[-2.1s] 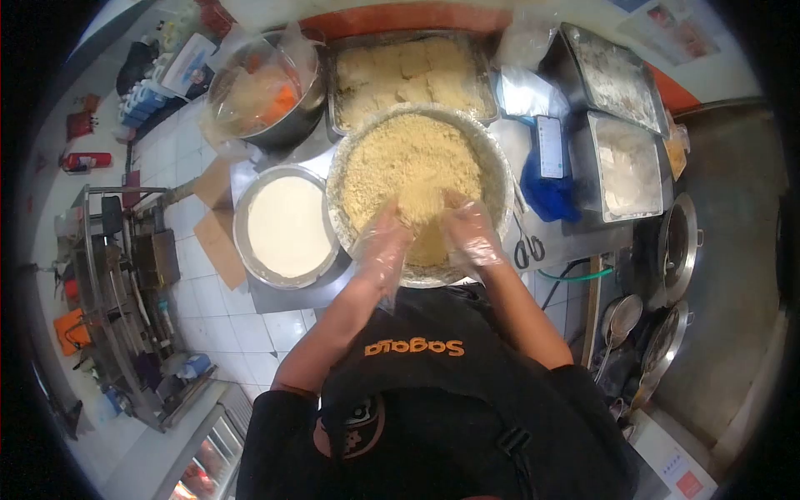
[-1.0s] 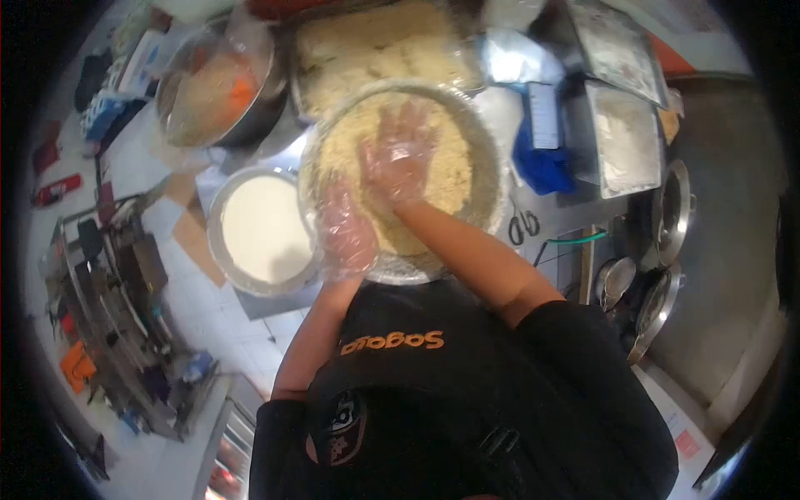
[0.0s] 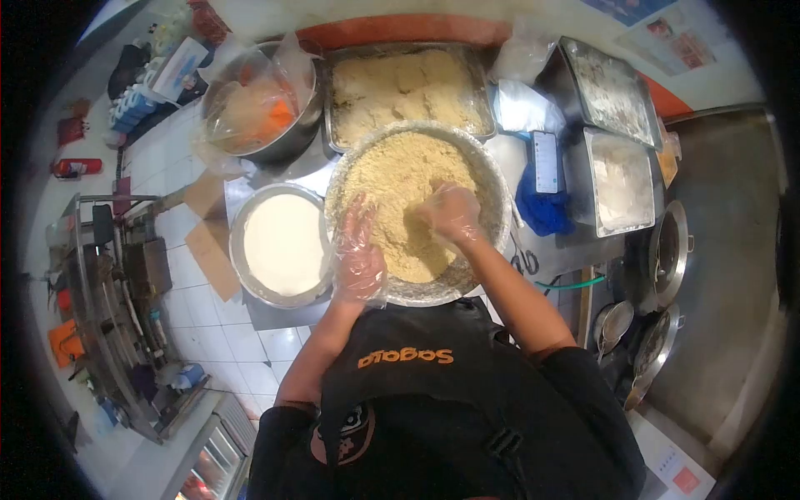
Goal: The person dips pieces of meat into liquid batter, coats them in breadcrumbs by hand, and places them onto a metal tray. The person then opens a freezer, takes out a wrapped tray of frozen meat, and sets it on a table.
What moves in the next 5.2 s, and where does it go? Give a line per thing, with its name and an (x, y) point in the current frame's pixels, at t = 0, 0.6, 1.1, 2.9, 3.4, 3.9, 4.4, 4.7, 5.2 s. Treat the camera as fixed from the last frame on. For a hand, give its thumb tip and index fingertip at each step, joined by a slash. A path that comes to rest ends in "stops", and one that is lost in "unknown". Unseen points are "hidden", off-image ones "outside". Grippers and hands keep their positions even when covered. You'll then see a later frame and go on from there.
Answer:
breaded meat cutlet: (422, 217) (416, 204) (431, 180) (456, 112) (454, 103) stops
marinated meat fillet: hidden hidden hidden hidden hidden (249, 103) (242, 109) (236, 106) (133, 231)
clear plastic meat bag: (240, 117) (240, 117) (240, 117) (240, 117) (248, 113) (247, 111) (241, 118) (233, 117) (194, 200)
left hand: (372, 247)/(377, 207) (364, 257)/(369, 221) (361, 262)/(367, 228) (258, 168)/(246, 136) (258, 113)/(259, 115) (277, 99)/(275, 96) (247, 116)/(237, 111) (221, 114)/(219, 107) (125, 242)/(133, 227)
right hand: (420, 206)/(436, 192) (425, 211)/(422, 201) (431, 203)/(432, 182) (471, 96)/(465, 73) (516, 158)/(507, 141) (521, 200)/(514, 188) (507, 196)/(500, 183) (449, 181)/(445, 152) (212, 184)/(211, 179)

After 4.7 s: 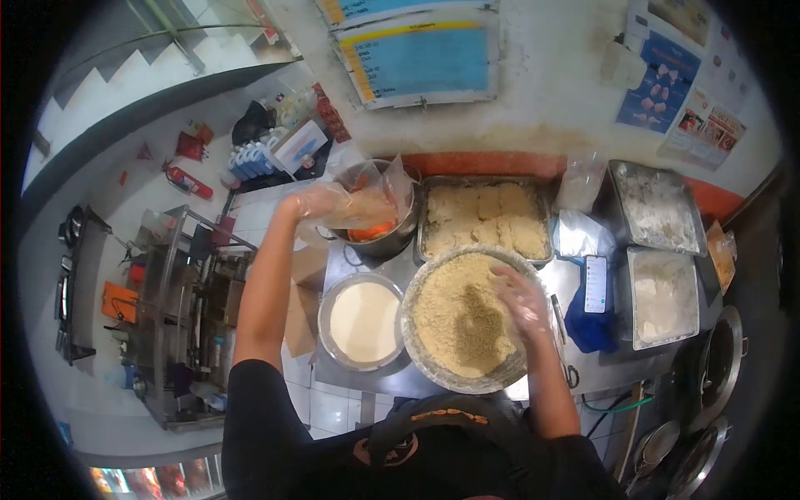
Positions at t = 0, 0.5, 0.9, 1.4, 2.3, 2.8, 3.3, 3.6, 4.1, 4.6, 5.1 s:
marinated meat fillet: (354, 206) (274, 254) (180, 303) (263, 325) (350, 306) (348, 312) (368, 321) (351, 345) (377, 316) (309, 315) (341, 331)
clear plastic meat bag: (348, 211) (302, 262) (274, 262) (289, 280) (313, 306) stops
left hand: (343, 209)/(342, 202) (257, 261)/(264, 256) (158, 320)/(165, 306) (239, 342)/(244, 328) (325, 319)/(331, 312) (318, 321)/(324, 314) (283, 353)/(276, 346) (286, 363)/(281, 356) (285, 365)/(280, 359) (289, 360)/(284, 354) (291, 366)/(286, 358)
right hand: (493, 290)/(496, 269) (328, 254)/(328, 251) (272, 277)/(272, 274) (254, 326)/(258, 319) (342, 306)/(343, 294) (348, 309)/(350, 307) (357, 328)/(365, 325) (341, 341)/(348, 339) (371, 303)/(375, 296) (295, 309)/(298, 307) (327, 328)/(337, 324)

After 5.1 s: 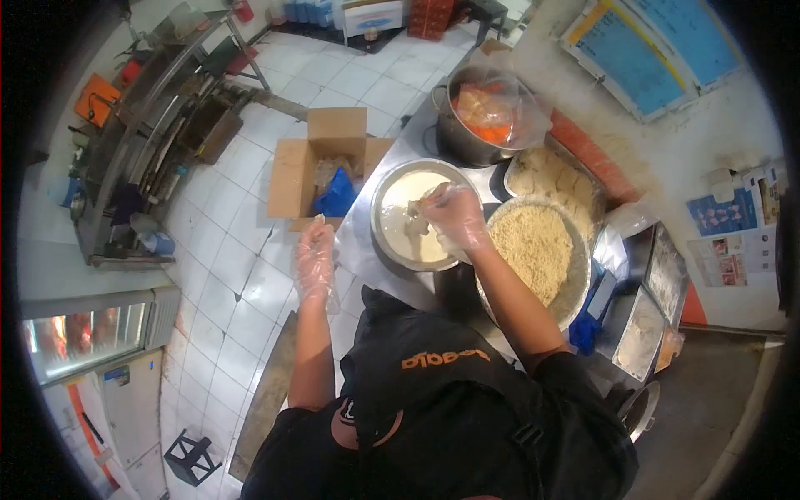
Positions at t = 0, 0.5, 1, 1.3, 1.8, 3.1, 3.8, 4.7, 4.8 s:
marinated meat fillet: (419, 216) (441, 202) (544, 239) (539, 239) (539, 242) hidden hidden (556, 254) (557, 258)
left hand: (330, 231)/(321, 219) (349, 226)/(339, 213) (418, 228)/(415, 209) (491, 251)/(489, 235) (512, 293)/(506, 288) (530, 254)/(547, 236) (528, 253)/(543, 238) (517, 266)/(544, 238) (515, 269)/(533, 237)
right hand: (422, 206)/(431, 207) (457, 189)/(463, 192) (558, 230)/(557, 228) (572, 245)/(575, 240) (536, 285)/(532, 283) (533, 257)/(552, 229) (527, 264)/(544, 237) (556, 254)/(563, 246) (566, 256)/(572, 249)

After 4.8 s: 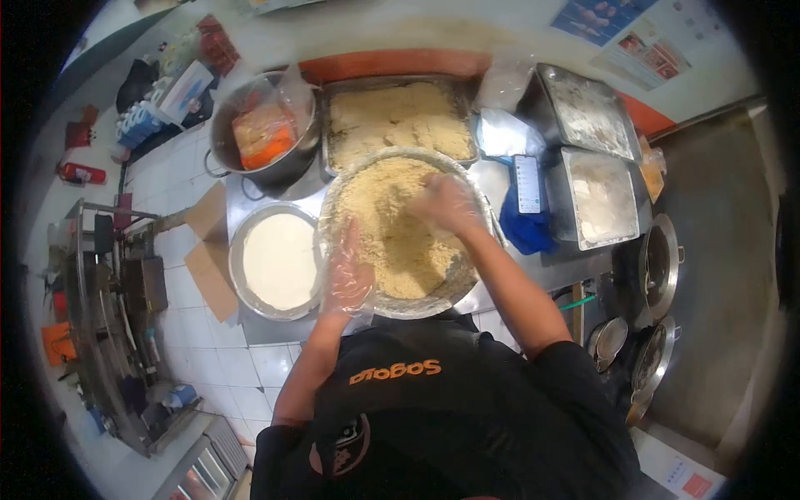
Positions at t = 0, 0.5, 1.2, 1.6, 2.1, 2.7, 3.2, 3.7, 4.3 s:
marinated meat fillet: (412, 210) (387, 240) hidden hidden hidden hidden hidden (411, 234) (422, 205)
left hand: (362, 266)/(356, 221) (376, 272)/(352, 248) (383, 260)/(382, 256) (396, 255)/(394, 221) (389, 233)/(401, 202) (389, 232)/(400, 202) (380, 238)/(390, 203) (366, 254)/(366, 215) (351, 271)/(346, 231)
right hand: (416, 204)/(425, 186) (402, 238)/(404, 233) (427, 247)/(430, 243) (422, 244)/(424, 222) (388, 241)/(400, 210) (384, 260)/(387, 234) (427, 238)/(441, 203) (415, 224)/(418, 221) (428, 212)/(435, 188)

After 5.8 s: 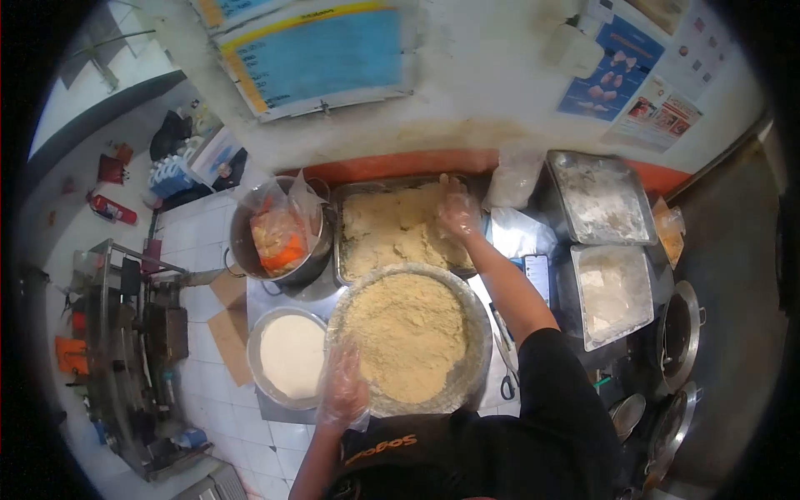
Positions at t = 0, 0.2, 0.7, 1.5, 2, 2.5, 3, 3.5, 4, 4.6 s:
left hand: (356, 381)/(357, 349) (357, 378)/(355, 343) (386, 374)/(386, 334) (394, 366)/(380, 337) (318, 433)/(305, 414) (247, 498)/(232, 489) (192, 487)/(174, 477) (175, 430)/(174, 421) (146, 381)/(149, 380) (141, 254)/(147, 248)
right hand: (438, 209)/(448, 182) (431, 208)/(440, 181) (432, 281)/(415, 279) (426, 359)/(401, 354) (390, 382)/(382, 363) (238, 466)/(244, 458) (210, 439)/(215, 436) (176, 349)/(176, 351) (143, 296)/(148, 293) (204, 393)/(204, 398)

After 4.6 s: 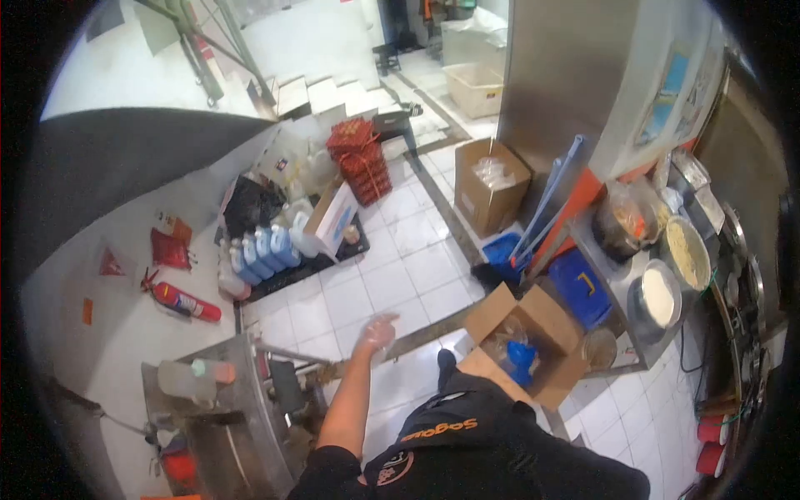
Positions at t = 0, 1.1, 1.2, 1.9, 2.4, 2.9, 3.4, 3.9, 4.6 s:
stainless steel freezer door: hidden hidden hidden (565, 59) (576, 49) (587, 69) (545, 41) (482, 19) (475, 16)
left hand: (385, 329)/(391, 318) (340, 178)/(339, 182) (348, 148)/(347, 153) (386, 113)/(384, 116) (413, 73)/(412, 74) (436, 74)/(436, 77) (475, 64)/(473, 67) (526, 79)/(527, 82) (570, 17)/(574, 19)
right hand: (548, 438)/(548, 444) (464, 222)/(464, 225) (463, 209)/(463, 212) (472, 107)/(472, 110) (543, 48)/(546, 49) (565, 65)/(571, 64) (540, 44)/(541, 46) (476, 27)/(478, 33) (514, 46)/(512, 46)

